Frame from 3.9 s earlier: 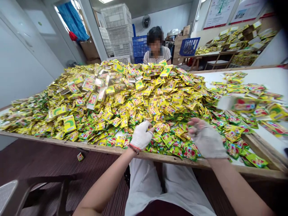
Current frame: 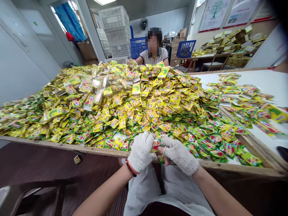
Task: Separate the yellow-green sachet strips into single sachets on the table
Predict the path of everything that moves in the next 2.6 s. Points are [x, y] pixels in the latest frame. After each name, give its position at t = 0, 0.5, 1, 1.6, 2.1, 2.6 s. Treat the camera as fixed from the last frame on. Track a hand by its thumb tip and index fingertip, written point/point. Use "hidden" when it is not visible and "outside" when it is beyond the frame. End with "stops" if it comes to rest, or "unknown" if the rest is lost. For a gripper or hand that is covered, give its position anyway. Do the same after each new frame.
small yellow-green printed box: [156, 145] [176, 123] [284, 115] outside stops
bunch of green and red sachets: hidden hidden [171, 149] [174, 143] [182, 138] [167, 138]
left hand: [155, 151]/[155, 134] [155, 137]/[152, 132] [158, 144]/[154, 144] [154, 139]/[151, 137] [167, 127]/[168, 127] [170, 143]/[169, 143]
right hand: [159, 148]/[161, 153] [186, 127]/[186, 130] [174, 149]/[172, 145] [178, 139]/[175, 141] [184, 133]/[182, 135] [171, 141]/[169, 137]

